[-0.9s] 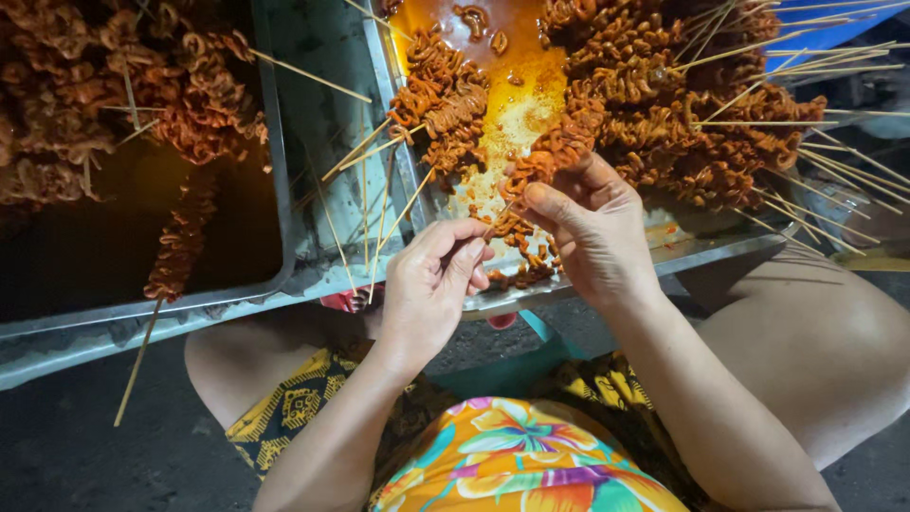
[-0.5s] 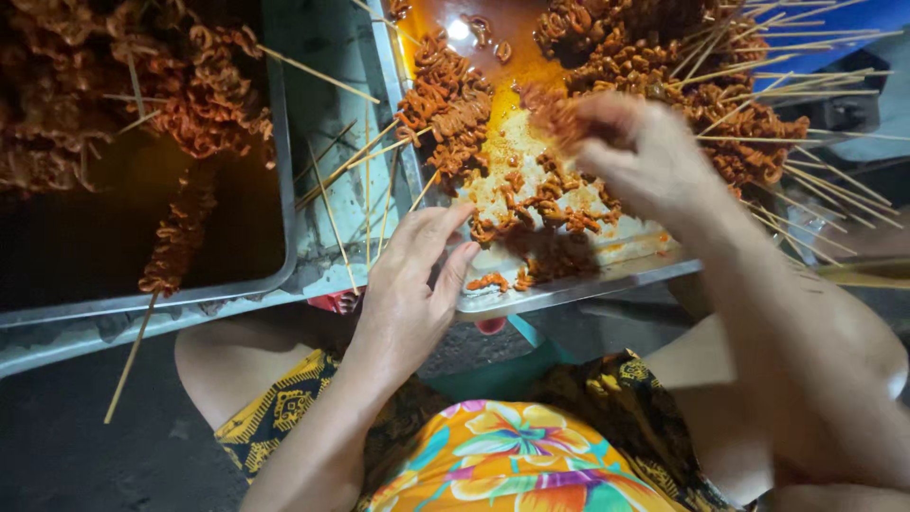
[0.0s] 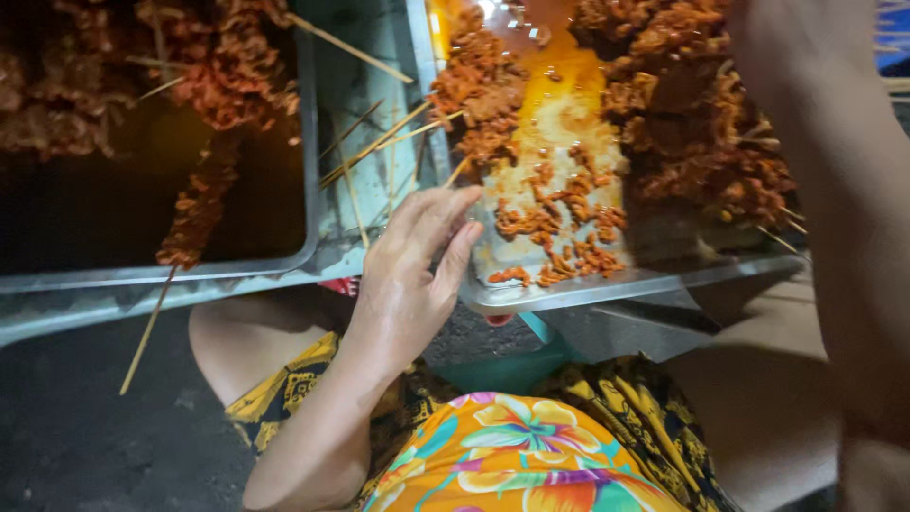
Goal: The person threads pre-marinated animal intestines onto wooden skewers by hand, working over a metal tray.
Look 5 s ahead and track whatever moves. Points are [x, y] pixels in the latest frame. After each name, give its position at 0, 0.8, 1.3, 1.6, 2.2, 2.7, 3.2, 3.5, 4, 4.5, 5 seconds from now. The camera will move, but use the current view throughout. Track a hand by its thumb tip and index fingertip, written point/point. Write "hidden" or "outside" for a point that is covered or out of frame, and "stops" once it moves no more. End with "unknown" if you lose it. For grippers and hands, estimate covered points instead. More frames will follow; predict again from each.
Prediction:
skewer of orange marinated intestines: [488, 137] [510, 138] [516, 151] [556, 166] [568, 185] [574, 192] [581, 192] [580, 196] [585, 195] [603, 182] [613, 188]
left hand: [475, 229]/[474, 192] [475, 191]/[464, 178] [442, 203]/[446, 195] [469, 219]/[472, 210] [485, 228]/[487, 219] [495, 234]/[495, 222] [495, 243]/[500, 223] [493, 247]/[502, 224] [507, 243]/[512, 230] [520, 237]/[522, 221] [520, 240]/[524, 227]
right hand: [726, 30]/[726, 2] [608, 267]/[608, 240] [599, 254]/[600, 234] [586, 258]/[580, 238] [655, 177]/[633, 167] [656, 178]/[652, 165] [656, 172]/[657, 170] [671, 170]/[665, 170] [654, 172]/[653, 173] [558, 236]/[560, 186] [565, 223]/[575, 172]

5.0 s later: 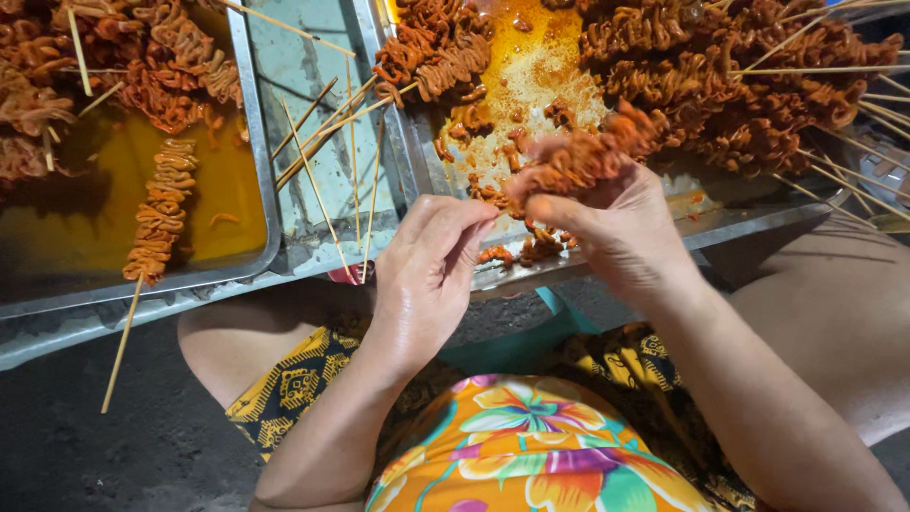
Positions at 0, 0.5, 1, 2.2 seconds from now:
skewer of orange marinated intestines: [583, 156] [559, 168] [557, 168] [443, 124]
left hand: [485, 226]/[487, 212] [480, 227]/[483, 210] [482, 225]/[485, 211] [382, 202]/[379, 185]
right hand: [534, 202]/[542, 141] [603, 156]/[588, 141] [634, 117]/[609, 92] [550, 249]/[537, 210]

